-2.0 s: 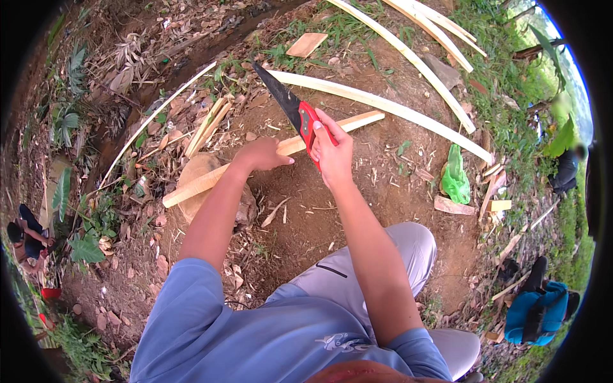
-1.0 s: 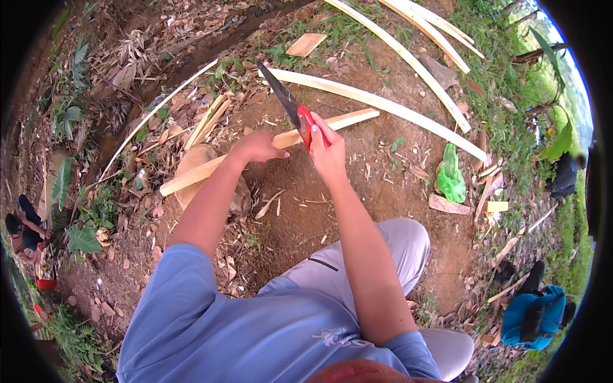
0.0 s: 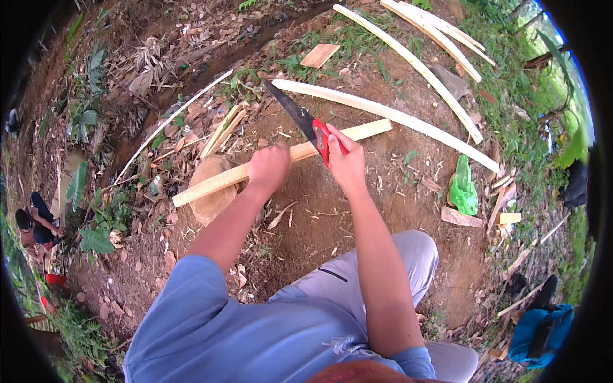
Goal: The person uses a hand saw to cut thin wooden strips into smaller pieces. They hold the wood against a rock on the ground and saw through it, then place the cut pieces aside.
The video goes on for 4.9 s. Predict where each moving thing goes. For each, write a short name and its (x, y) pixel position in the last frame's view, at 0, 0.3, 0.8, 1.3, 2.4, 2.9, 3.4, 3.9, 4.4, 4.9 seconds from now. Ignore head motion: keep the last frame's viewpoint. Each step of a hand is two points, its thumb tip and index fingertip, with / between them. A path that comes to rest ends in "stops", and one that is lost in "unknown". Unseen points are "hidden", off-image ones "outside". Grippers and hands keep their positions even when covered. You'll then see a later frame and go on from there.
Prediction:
hand saw with red handle: (305, 122) (304, 123) (309, 125) (340, 176) (341, 171) (323, 150) (310, 130) (319, 141) (368, 195) (332, 157)
tan wooden strip: (233, 175) (231, 176) (227, 175) (220, 174) (219, 179) (218, 180) (221, 181) (224, 177) (226, 175) (228, 180)
left hand: (278, 157)/(276, 155) (278, 158)/(275, 154) (285, 163)/(277, 157) stops
right hand: (331, 137)/(329, 127) (325, 142)/(325, 130) (328, 155)/(329, 141) (362, 204)/(362, 187) (371, 199)/(367, 187) (345, 182)/(345, 168) (336, 155)/(334, 143) (342, 172)/(341, 159) (409, 222)/(402, 205) (359, 176)/(356, 166)

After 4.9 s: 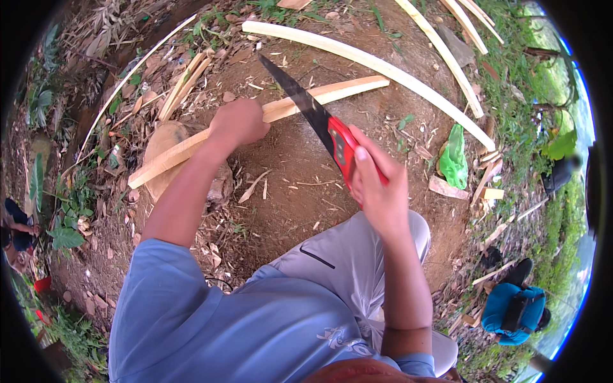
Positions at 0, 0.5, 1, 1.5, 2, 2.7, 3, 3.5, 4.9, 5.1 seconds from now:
hand saw with red handle: (321, 123) (287, 72) (303, 102) (378, 191) (347, 156) (302, 97) (342, 161) (495, 259) stops
tan wooden strip: (188, 148) (189, 153) (197, 156) (202, 150) (204, 139) (197, 150) (198, 155) (209, 162) (214, 172) (218, 167)
left hand: (261, 125)/(252, 120) (268, 125)/(259, 109) (263, 121)/(254, 115) (261, 120)/(256, 118) (262, 121)/(256, 117) (263, 120)/(255, 116) (262, 117)/(255, 113) (263, 114)/(254, 108) (277, 144)/(270, 74) (277, 139)/(264, 73)
right hand: (357, 151)/(351, 135) (312, 106)/(311, 89) (330, 146)/(329, 127) (427, 245)/(422, 215) (389, 197)/(380, 176) (323, 141)/(322, 120) (366, 204)/(367, 174) (509, 304)/(510, 284) (512, 279)/(511, 267) (509, 282)/(508, 270)

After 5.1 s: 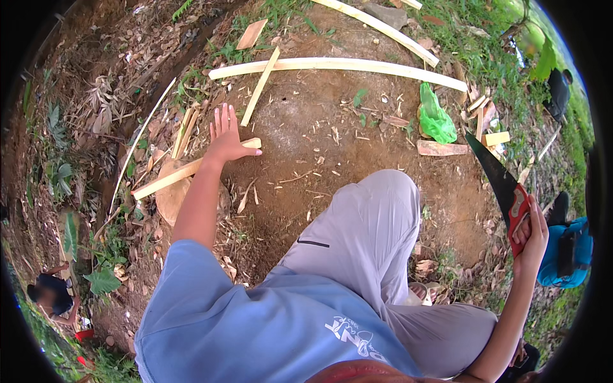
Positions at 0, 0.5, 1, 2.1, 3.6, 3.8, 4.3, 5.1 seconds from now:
hand saw with red handle: (504, 187) (503, 188) (506, 197) (495, 202) (487, 201) (485, 204) (491, 217) (498, 236)
short cut wooden piece: (261, 86) (261, 86) (263, 84) (307, 156) stops
left hand: (259, 155)/(231, 106) (239, 106)/(232, 108) (247, 107)/(245, 105) (277, 138)/(276, 121) (257, 74)/(260, 66) (254, 103)/(249, 103) (280, 152)/(269, 149) (264, 164)/(261, 160)
right hand: (533, 207)/(528, 195) (529, 200)/(524, 190) (527, 206)/(523, 198) (520, 212)/(516, 205) (511, 212)/(508, 205) (511, 217)/(509, 210) (524, 227)/(518, 222) (536, 254)/(535, 266)

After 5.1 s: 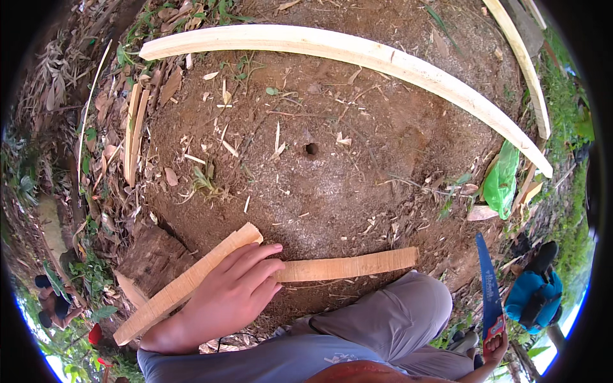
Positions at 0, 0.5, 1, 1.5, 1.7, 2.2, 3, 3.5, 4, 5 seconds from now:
hand saw with red handle: (490, 292) (491, 296) (488, 297) (490, 311) (490, 315) (489, 319) (486, 313) (487, 306) (490, 301) (492, 298)
left hand: (276, 294)/(270, 285) (268, 277)/(261, 273) (255, 223)/(245, 198) (310, 164)/(297, 138) (308, 158)/(292, 136) (305, 150)/(292, 128) (122, 219)/(124, 217) (266, 276)/(256, 274) (282, 293)/(279, 287) (270, 278)/(270, 274)
right hand: (508, 330)/(501, 340) (509, 331)/(501, 344) (503, 330)/(503, 321) (500, 329)/(499, 320) (498, 331)/(497, 323) (497, 331)/(496, 323) (498, 330)/(497, 322) (503, 329)/(502, 321) (507, 330)/(506, 322) (509, 325)/(507, 315)

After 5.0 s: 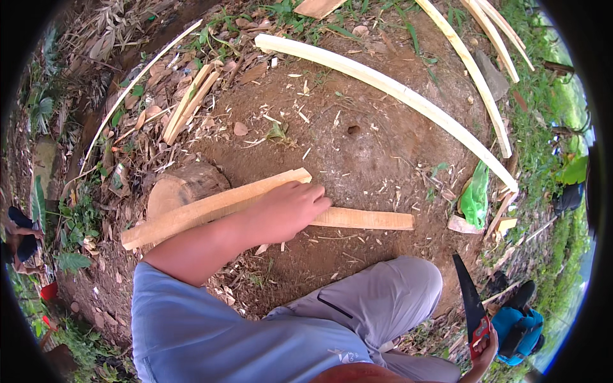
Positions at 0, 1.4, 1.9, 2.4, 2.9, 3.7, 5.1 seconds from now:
hand saw with red handle: (473, 306) (343, 181) (330, 175) stops
left hand: (304, 219)/(305, 217) (311, 233)/(304, 221) (310, 229)/(305, 219) (298, 218)/(300, 216) (303, 227)/(295, 219) (304, 228)/(292, 221) (300, 228)/(289, 219)
right hand: (493, 330)/(490, 324) (404, 205)/(399, 201) (378, 160)/(370, 147) (359, 153)/(352, 134) (349, 182)/(345, 167) (408, 217)/(398, 196) (369, 159)/(373, 128)

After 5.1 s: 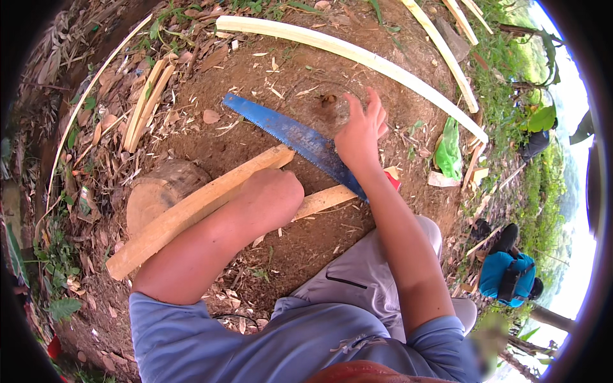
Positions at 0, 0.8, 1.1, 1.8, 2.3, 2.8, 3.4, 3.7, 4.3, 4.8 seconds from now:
left hand: (294, 208)/(280, 201) (293, 207)/(276, 201) (292, 207)/(276, 202) (292, 209)/(277, 203) (292, 208)/(278, 201) (300, 204)/(289, 204) (296, 191)/(300, 162) (280, 175)/(274, 159) (280, 181)/(263, 184) (283, 187)/(260, 193)
right hand: (348, 127)/(348, 96) (354, 142)/(377, 107) (346, 138)/(341, 106) (338, 123)/(331, 105) (333, 125)/(325, 108) (425, 201)/(430, 196) (425, 220)/(428, 207) (421, 220)/(424, 206) (420, 215)/(418, 211) (423, 216)/(420, 213)

